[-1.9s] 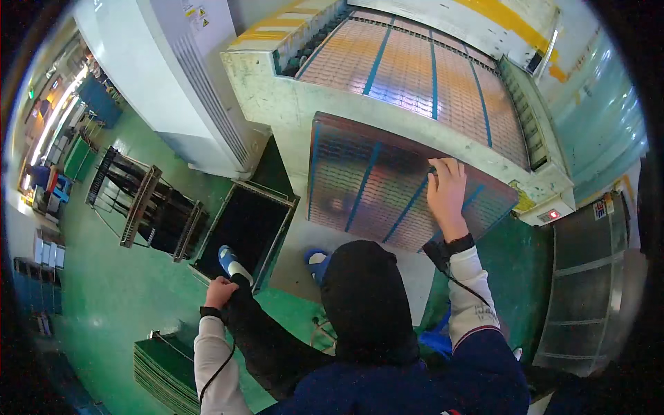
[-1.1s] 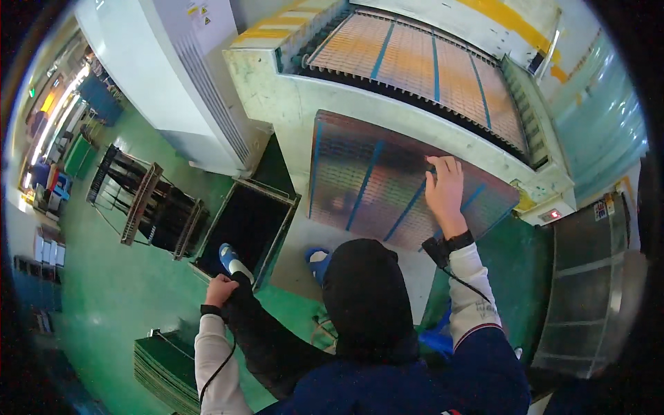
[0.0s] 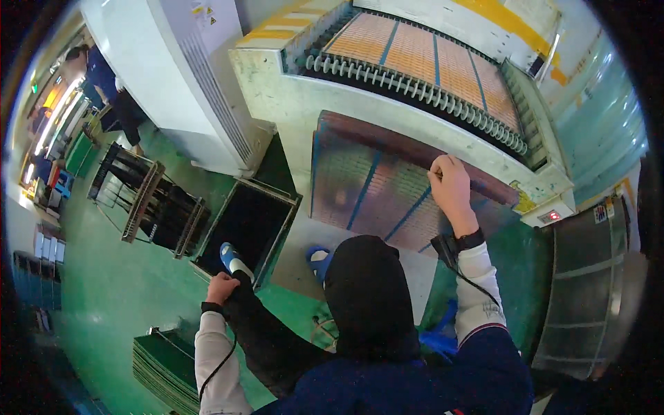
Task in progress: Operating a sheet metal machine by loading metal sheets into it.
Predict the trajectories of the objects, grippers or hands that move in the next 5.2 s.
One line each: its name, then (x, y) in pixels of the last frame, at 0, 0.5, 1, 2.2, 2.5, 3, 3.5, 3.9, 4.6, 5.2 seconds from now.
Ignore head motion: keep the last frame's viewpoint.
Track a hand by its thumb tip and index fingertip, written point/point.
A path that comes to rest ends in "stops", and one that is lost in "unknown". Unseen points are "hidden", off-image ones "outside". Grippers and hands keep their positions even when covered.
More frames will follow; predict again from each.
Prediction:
copper sheet with blue stripes: (403, 197) (394, 208) (390, 215) (404, 121) (405, 116) (410, 105) (413, 94) (413, 85) (411, 78) (420, 48)
right hand: (432, 172)/(438, 172) (420, 203)/(427, 200) (427, 212)/(434, 211) (458, 192)/(453, 193) (455, 183)/(446, 185) (452, 167)/(442, 169) (454, 157)/(446, 160) (454, 149)/(446, 152) (448, 134)/(440, 138) (434, 172)/(436, 160)

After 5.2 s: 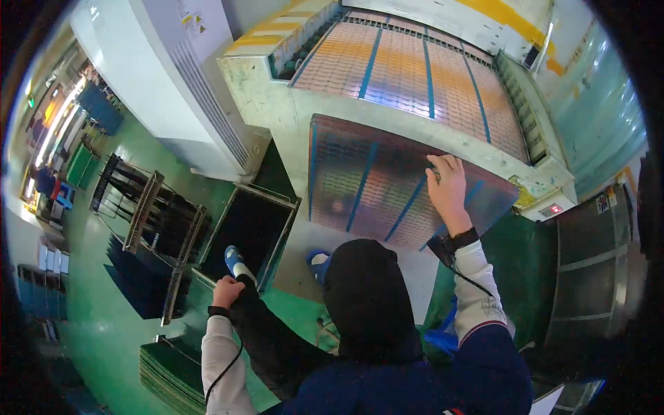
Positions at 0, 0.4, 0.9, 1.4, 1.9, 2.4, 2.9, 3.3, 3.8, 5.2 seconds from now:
copper sheet with blue stripes: (398, 187) (398, 187) (398, 190) (398, 203) (399, 202) (398, 202) (399, 202) (398, 203) (400, 204) (430, 103)
right hand: (431, 170)/(432, 158) (431, 169)/(432, 159) (434, 166)/(436, 166) (421, 189)/(431, 185) (418, 194)/(429, 189) (418, 193)/(427, 188) (418, 192)/(427, 187) (418, 191)/(427, 187) (418, 191)/(427, 188) (511, 150)/(505, 146)

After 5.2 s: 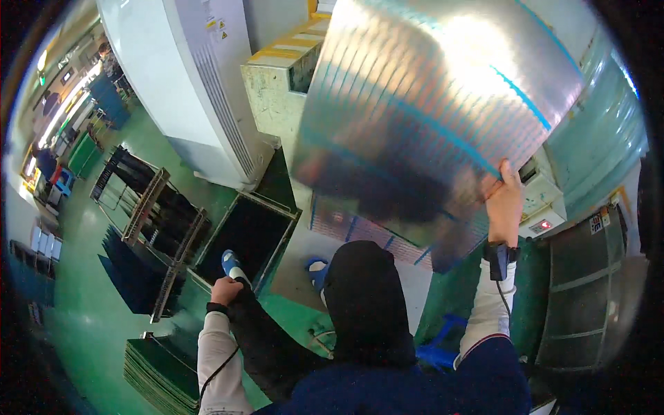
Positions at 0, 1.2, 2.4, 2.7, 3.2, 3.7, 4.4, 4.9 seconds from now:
copper sheet with blue stripes: (431, 119) (402, 103) (405, 81) stops
copper sheet with blue stripes: (379, 233) (379, 233) (379, 233) (379, 233) (399, 196) (396, 216) (395, 218) (394, 222)
right hand: (500, 165)/(495, 162) (453, 152)/(448, 157) (433, 182)/(433, 172) (433, 186)/(432, 173) (432, 187)/(431, 176) (422, 208)/(429, 204) (417, 216)/(423, 214) (419, 222)/(425, 221)

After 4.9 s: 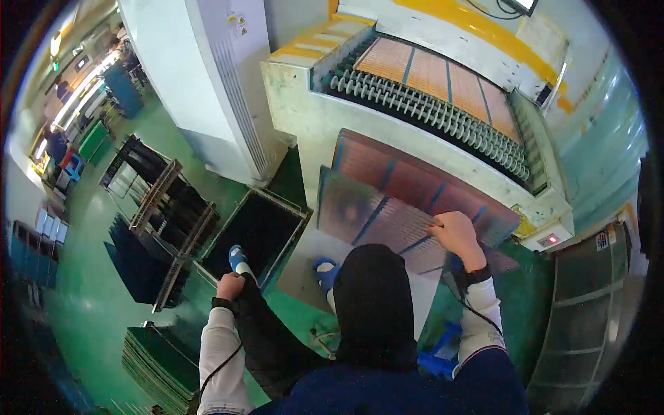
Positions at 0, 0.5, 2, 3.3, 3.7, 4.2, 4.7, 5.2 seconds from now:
copper sheet with blue stripes: (406, 227) (444, 122) (421, 120) (425, 98) stops
right hand: (430, 229)/(436, 228) (497, 187)/(495, 186) (452, 173)/(442, 172) (428, 191)/(435, 171) (429, 202)/(430, 186) (429, 201)/(431, 195) (418, 221)/(418, 218) (445, 203)/(449, 183)

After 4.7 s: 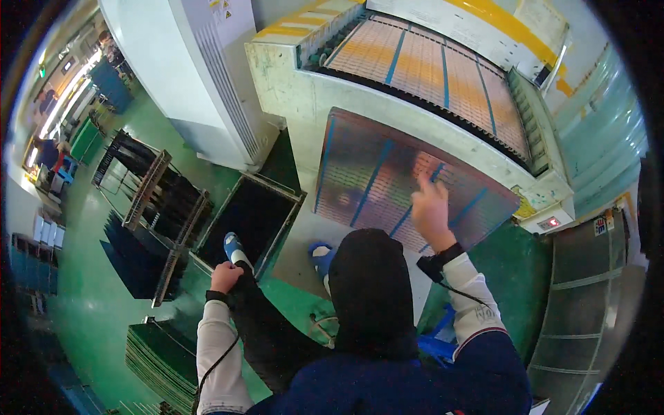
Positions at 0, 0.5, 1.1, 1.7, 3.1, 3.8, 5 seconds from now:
copper sheet with blue stripes: (404, 184) (404, 184) (408, 194) (394, 217) (419, 116) (415, 103) (420, 82)
right hand: (416, 203)/(416, 199) (444, 184)/(448, 164) (443, 181)/(449, 176) (427, 222)/(430, 218) (457, 187)/(449, 184) (453, 165)/(444, 163) (443, 146)/(433, 146)

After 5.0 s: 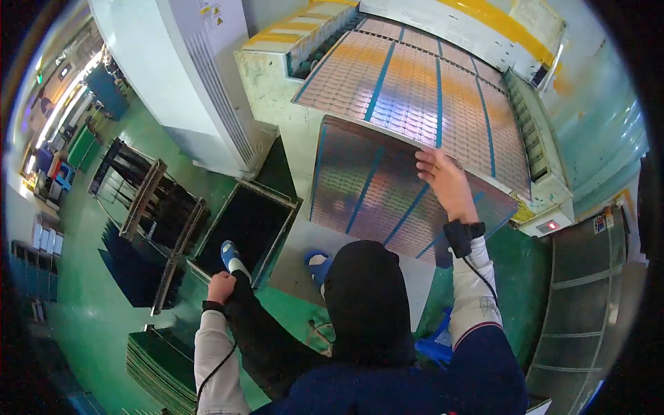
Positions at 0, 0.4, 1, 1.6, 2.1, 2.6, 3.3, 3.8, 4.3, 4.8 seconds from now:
copper sheet with blue stripes: (410, 88) (391, 71) stops
copper sheet with blue stripes: (396, 191) (396, 191) (396, 198) (363, 209) (360, 204) (360, 206) (359, 205) (357, 206) (359, 207) (369, 203)
right hand: (436, 152)/(426, 152) (429, 173)/(431, 165) (430, 172)/(433, 170) (414, 205)/(420, 201) (419, 201)/(424, 197) (420, 202)/(424, 197) (421, 202)/(424, 194) (420, 202)/(422, 197) (421, 208)/(426, 200) (427, 214)/(435, 207)

